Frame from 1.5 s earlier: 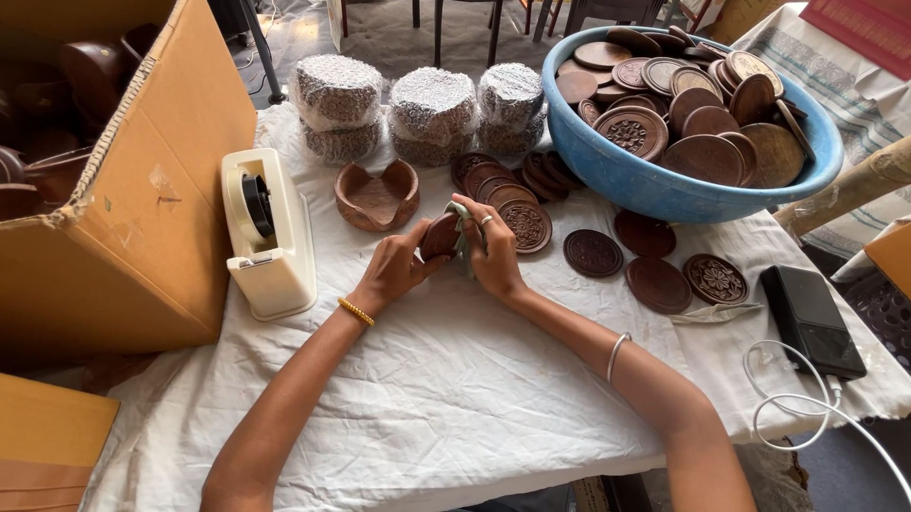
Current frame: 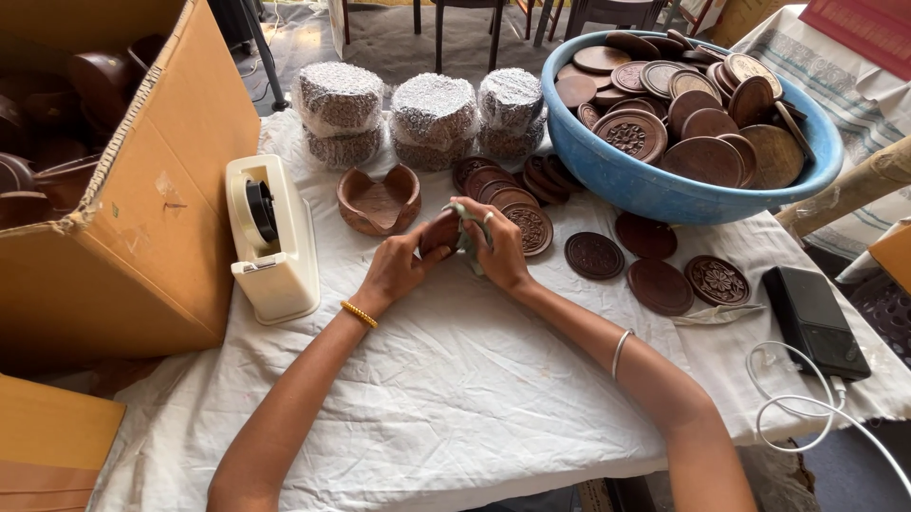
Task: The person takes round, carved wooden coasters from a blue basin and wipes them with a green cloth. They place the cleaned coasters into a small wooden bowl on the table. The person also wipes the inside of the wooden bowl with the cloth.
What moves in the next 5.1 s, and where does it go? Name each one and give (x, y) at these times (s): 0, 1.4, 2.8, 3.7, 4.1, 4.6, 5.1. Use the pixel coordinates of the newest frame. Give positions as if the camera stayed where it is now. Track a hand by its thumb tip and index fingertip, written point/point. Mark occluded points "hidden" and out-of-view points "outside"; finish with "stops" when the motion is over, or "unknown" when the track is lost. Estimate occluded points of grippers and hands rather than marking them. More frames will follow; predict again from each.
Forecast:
round carved wooden coaster: (441, 235) (439, 236) (418, 218) (416, 226) (416, 223) (427, 234) (428, 235)
green cloth: (468, 236) (466, 233) (460, 220) (456, 221) (455, 212) (437, 231) (437, 238)
left hand: (442, 249)/(436, 221) (449, 254)/(444, 228) (419, 214)/(410, 205) (403, 208)/(410, 214) (406, 212)/(411, 215) (443, 266)/(420, 195) (438, 269)/(426, 199)
right hand: (469, 224)/(455, 200) (463, 224)/(452, 198) (465, 228)/(471, 214) (475, 220)/(465, 211) (458, 222)/(455, 209) (445, 263)/(429, 239) (452, 272)/(426, 229)

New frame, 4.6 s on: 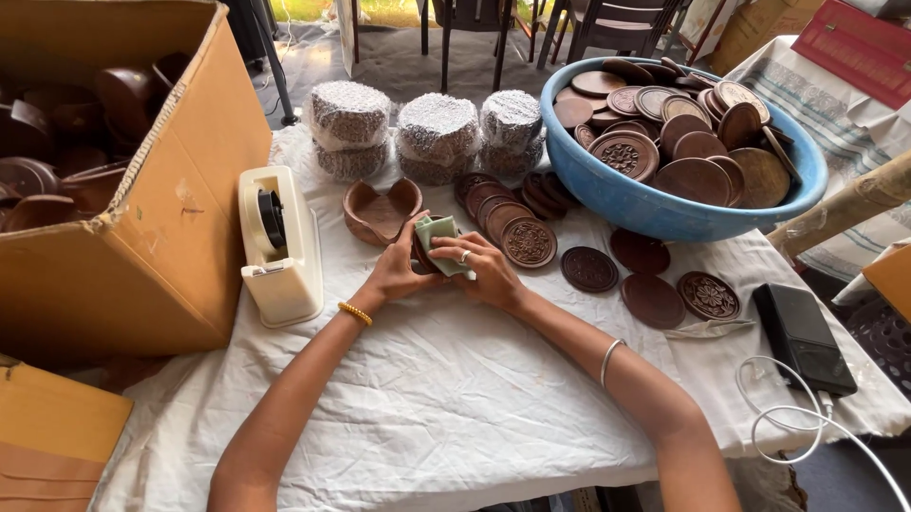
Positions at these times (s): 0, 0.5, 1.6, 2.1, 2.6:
right hand: (449, 274)/(434, 251) (456, 283)/(431, 242) (437, 275)/(431, 236) (429, 290)/(439, 221) (441, 269)/(445, 218)

